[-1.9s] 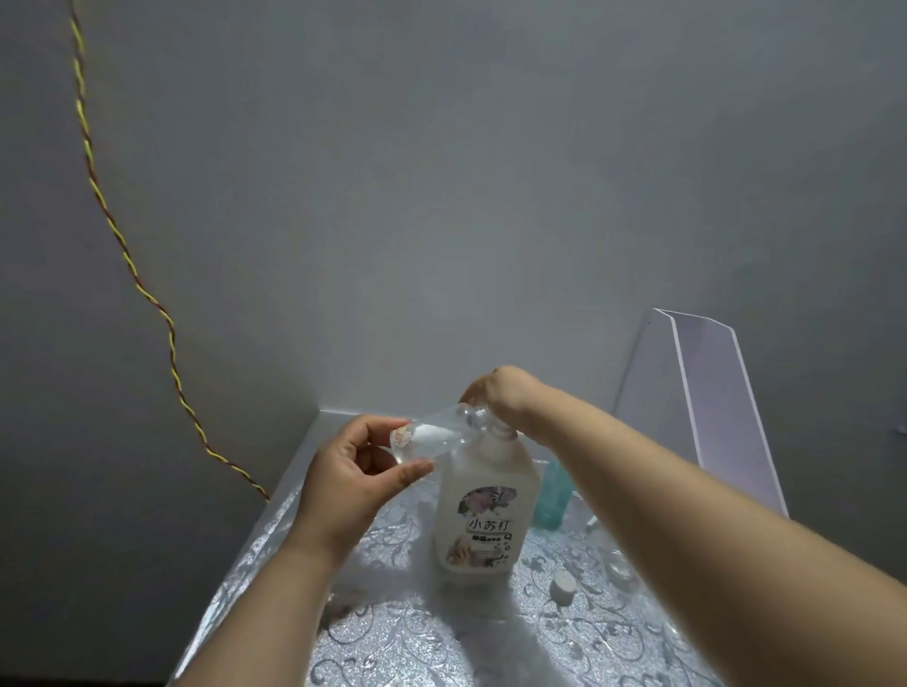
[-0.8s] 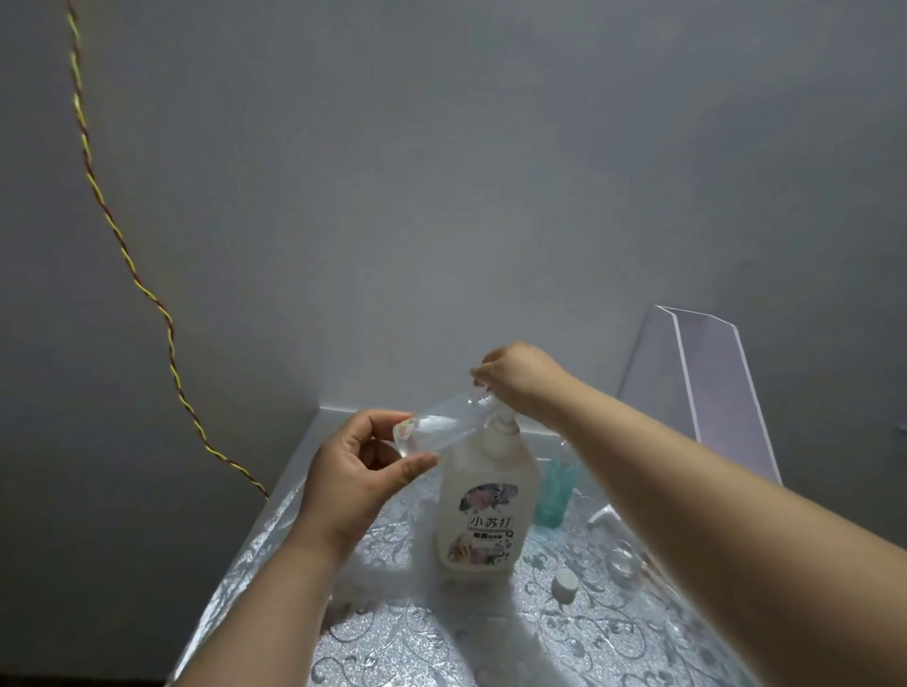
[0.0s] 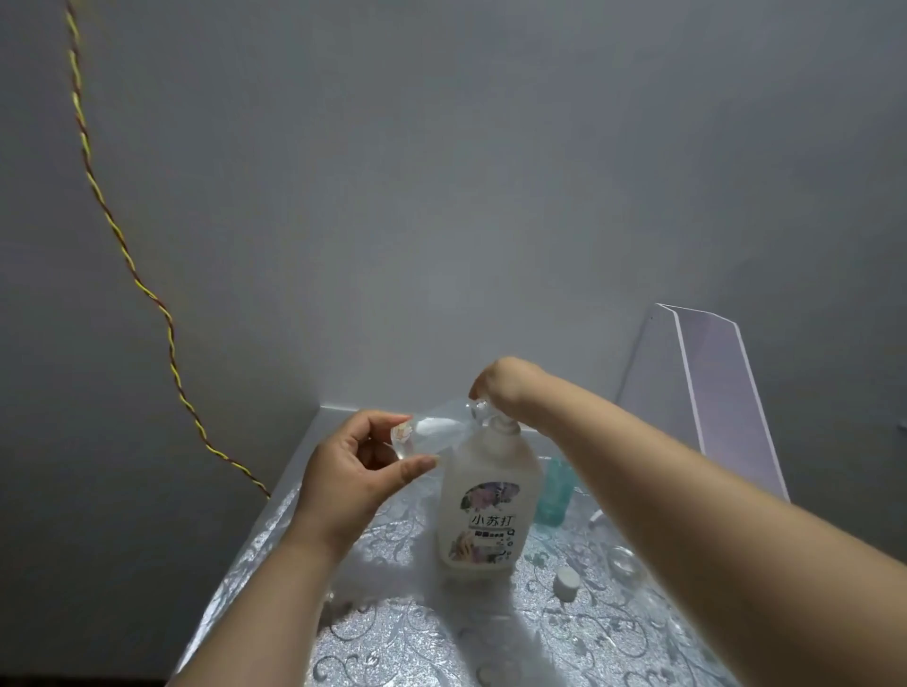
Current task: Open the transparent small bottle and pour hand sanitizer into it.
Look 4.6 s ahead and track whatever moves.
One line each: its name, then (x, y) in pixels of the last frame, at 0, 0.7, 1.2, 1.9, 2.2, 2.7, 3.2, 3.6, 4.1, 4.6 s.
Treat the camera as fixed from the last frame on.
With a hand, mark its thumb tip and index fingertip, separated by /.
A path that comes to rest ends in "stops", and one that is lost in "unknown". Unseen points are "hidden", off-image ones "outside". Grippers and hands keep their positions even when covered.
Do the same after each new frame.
right hand: (486, 392)/(477, 387) (485, 393)/(471, 392) (470, 335)/(486, 350) (475, 366)/(481, 382) (480, 365)/(480, 370) (486, 387)/(482, 392) (476, 382)/(469, 387) (478, 392)/(473, 395) (491, 390)/(475, 394) (479, 363)/(482, 375)

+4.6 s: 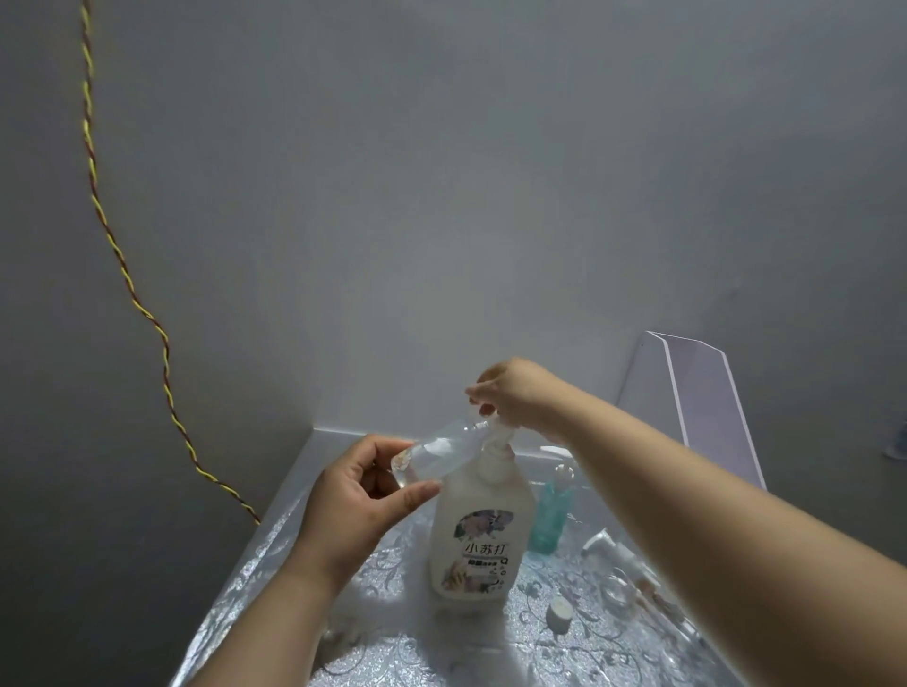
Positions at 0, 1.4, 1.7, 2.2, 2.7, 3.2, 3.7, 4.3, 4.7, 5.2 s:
right hand: (474, 389)/(477, 400) (483, 424)/(462, 425) (460, 377)/(472, 397) (496, 430)/(470, 426) (473, 359)/(471, 375) (481, 425)/(465, 422) (474, 401)/(466, 401) (468, 392)/(468, 403) (478, 425)/(467, 428) (474, 373)/(469, 391)

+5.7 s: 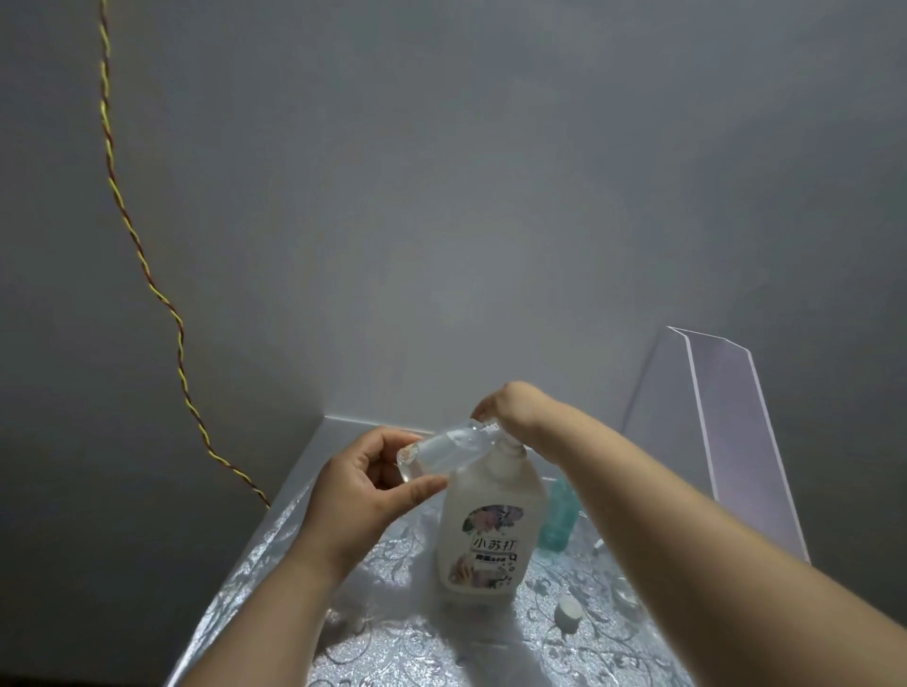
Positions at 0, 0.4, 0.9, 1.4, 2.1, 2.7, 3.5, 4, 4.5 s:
small clear plastic bottle: (442, 450) (446, 447) (445, 451) (446, 443) (447, 450) (446, 453) (448, 450) (443, 450) (425, 436)
left hand: (457, 482)/(432, 444) (458, 479)/(433, 443) (456, 485)/(433, 448) (457, 476)/(432, 441) (456, 488)/(436, 449) (452, 490)/(440, 460) (452, 487)/(439, 456) (450, 486)/(436, 458) (426, 476)/(419, 441)
right hand: (500, 417)/(479, 417) (506, 358)/(497, 366) (494, 418)/(474, 410) (492, 353)/(485, 366) (486, 395)/(483, 405) (491, 418)/(484, 415) (483, 411)/(475, 409) (489, 369)/(480, 394) (489, 365)/(487, 391)

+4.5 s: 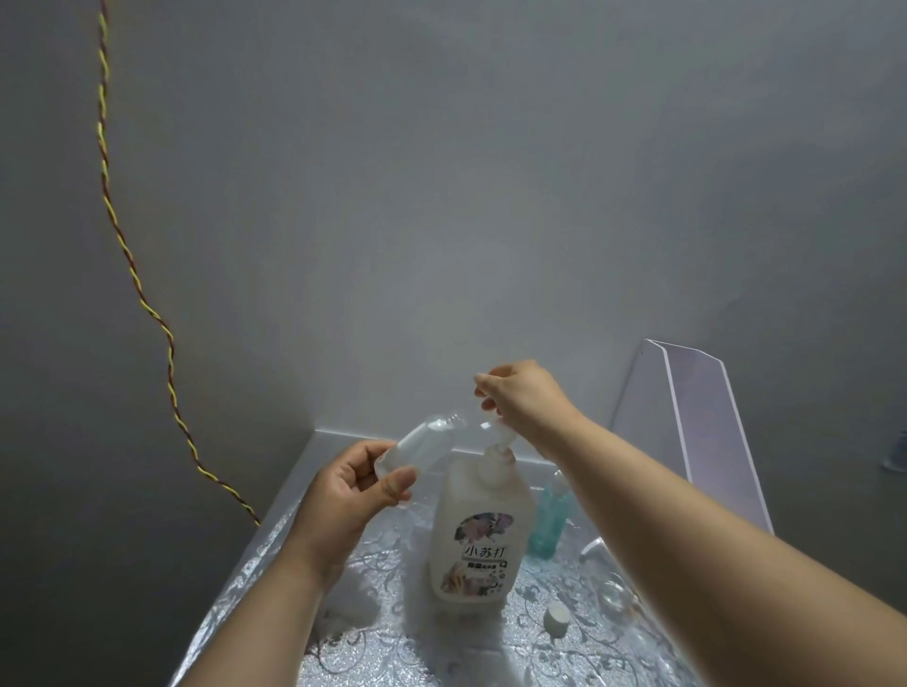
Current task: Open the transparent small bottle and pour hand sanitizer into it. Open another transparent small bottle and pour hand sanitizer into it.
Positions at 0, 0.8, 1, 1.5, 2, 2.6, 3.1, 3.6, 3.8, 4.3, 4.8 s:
small clear plastic bottle: (418, 446) (430, 431) (459, 481) (539, 563) (550, 583) (546, 592) (546, 591) (546, 595) (548, 598) (595, 512) (592, 526)
white screw cap: (557, 618) (557, 618) (557, 618) (567, 549) (574, 519) (565, 540) (566, 543) (565, 545) (563, 546) hidden hidden
left hand: (420, 484)/(411, 452) (434, 476)/(424, 447) (462, 534)/(448, 496) (569, 626)/(526, 572) (562, 641)/(534, 596) (565, 650)/(532, 597) (563, 655)/(531, 602) (560, 656)/(530, 609) (563, 657)/(533, 611) (583, 586)/(563, 561) (588, 586)/(580, 577)
right hand: (478, 378)/(476, 403) (568, 450)/(551, 447) (561, 571)/(551, 563) (572, 560)/(557, 541) (583, 534)/(555, 505) (563, 549)/(573, 534) (571, 556)/(565, 530) (557, 544)/(560, 530) (556, 540)/(563, 534) (593, 467)/(601, 462) (582, 475)/(585, 471)

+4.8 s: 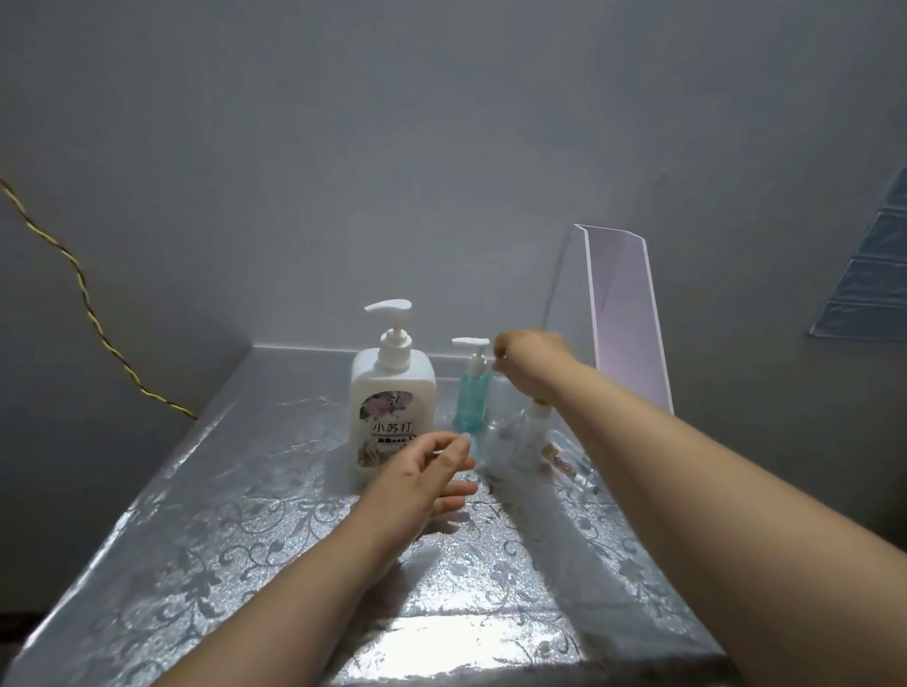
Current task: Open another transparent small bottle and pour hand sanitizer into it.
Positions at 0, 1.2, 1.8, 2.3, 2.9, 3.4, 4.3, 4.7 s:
small clear bottle: (529, 443) (481, 436) (455, 445) (449, 450) (382, 427) (321, 354) (331, 339) (330, 348)
cream cap with yellow top: (540, 408) (495, 400) (479, 412) (476, 411) (467, 461) (464, 477) stops
left hand: (465, 440)/(473, 439) (491, 463)/(473, 421) (465, 480)/(442, 432) (460, 486)/(437, 445) (396, 463)/(374, 431) (346, 381)/(323, 350) (340, 381)/(317, 324) (335, 387)/(315, 335)
right hand: (496, 358)/(503, 355) (472, 405)/(487, 410) (471, 425)/(449, 396) (472, 422)/(460, 409) (472, 473)/(455, 454) (436, 291)/(420, 288) (384, 290)/(382, 291) (384, 315)/(385, 308)

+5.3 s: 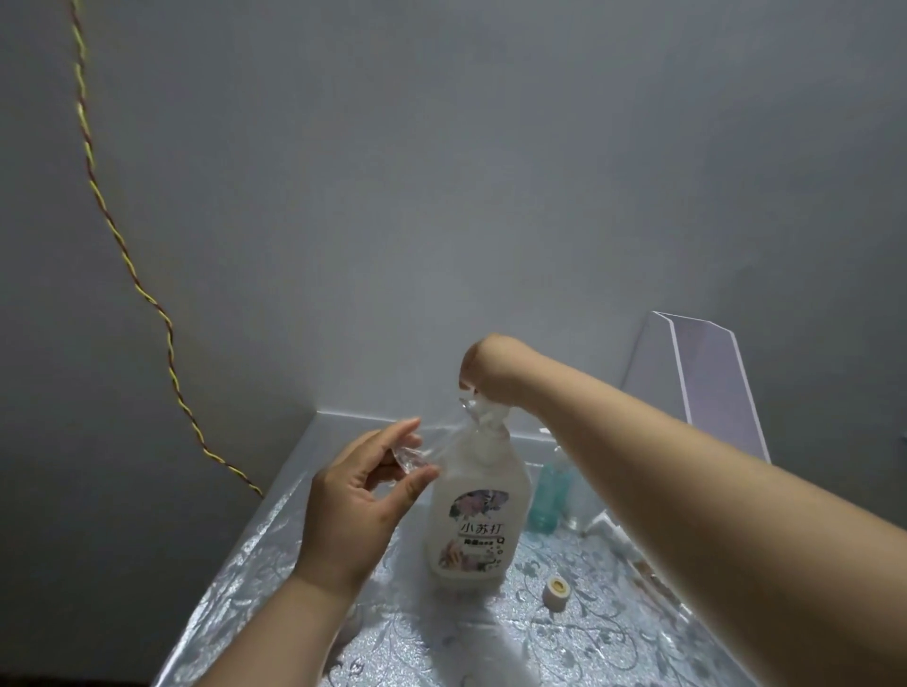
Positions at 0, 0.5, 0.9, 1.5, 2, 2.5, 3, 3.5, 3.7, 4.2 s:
right hand: (475, 377)/(472, 376) (476, 406)/(472, 401) (461, 393)/(461, 391) (471, 381)/(468, 377) (475, 402)/(473, 399) (477, 413)/(478, 411) (481, 380)/(475, 381) (487, 406)/(482, 396) (485, 404)/(482, 391) (494, 408)/(481, 403)

